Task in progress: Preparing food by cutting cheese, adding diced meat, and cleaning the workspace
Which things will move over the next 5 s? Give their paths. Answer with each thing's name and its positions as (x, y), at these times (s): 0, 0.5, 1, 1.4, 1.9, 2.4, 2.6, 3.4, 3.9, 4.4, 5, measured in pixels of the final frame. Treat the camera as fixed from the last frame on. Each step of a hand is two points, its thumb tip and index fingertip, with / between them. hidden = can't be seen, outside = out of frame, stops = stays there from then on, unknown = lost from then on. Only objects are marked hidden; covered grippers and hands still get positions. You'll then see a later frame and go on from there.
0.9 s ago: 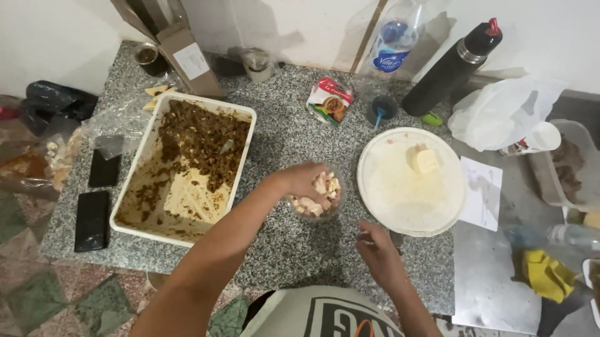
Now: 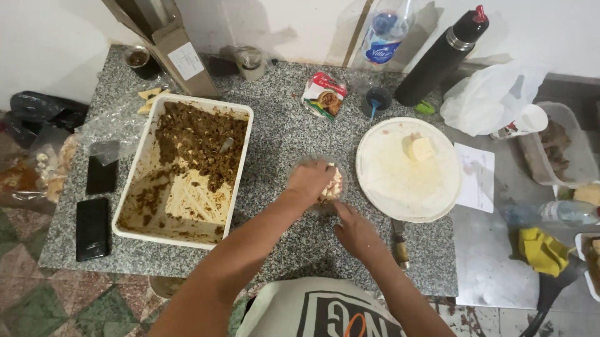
left hand: (320, 178)/(326, 171) (331, 202)/(331, 165) (318, 185)/(328, 163) (322, 195)/(331, 168) (319, 194)/(335, 176) (318, 204)/(328, 195) (321, 183)/(327, 173) (328, 194)/(333, 185) (326, 189)/(317, 176) (322, 198)/(328, 179) (314, 197)/(317, 193)
right hand: (338, 227)/(331, 200) (337, 227)/(335, 201) (346, 244)/(346, 219) (333, 211)/(344, 191) (333, 206)/(343, 191) (337, 203)/(341, 182) (337, 205)/(339, 184) (341, 205)/(345, 184) (341, 203)/(343, 184) (341, 207)/(348, 185) (335, 201)/(328, 184)

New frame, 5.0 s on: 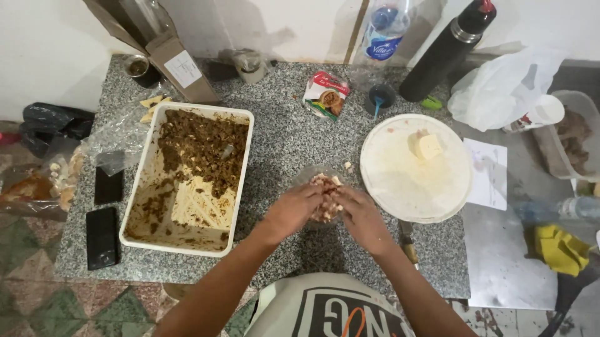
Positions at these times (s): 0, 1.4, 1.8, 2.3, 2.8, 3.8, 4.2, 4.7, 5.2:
clear bowl of diced ham and cheese: (321, 195) (273, 182) (280, 183) (294, 189) (297, 188) (296, 194) (296, 194) hidden hidden
left hand: (319, 206)/(322, 201) (263, 173)/(274, 159) (266, 186)/(270, 172) (283, 194)/(290, 172) (282, 200)/(289, 189) (277, 183)/(278, 185) (322, 172)/(320, 178) (510, 113)/(503, 114) (527, 95)/(525, 87)
right hand: (339, 210)/(333, 193) (287, 178)/(282, 170) (298, 211)/(292, 204) (317, 212)/(310, 205) (304, 214)/(302, 210) (332, 240)/(327, 237) (397, 295)/(393, 291) (487, 311)/(481, 302) outside/(585, 330)

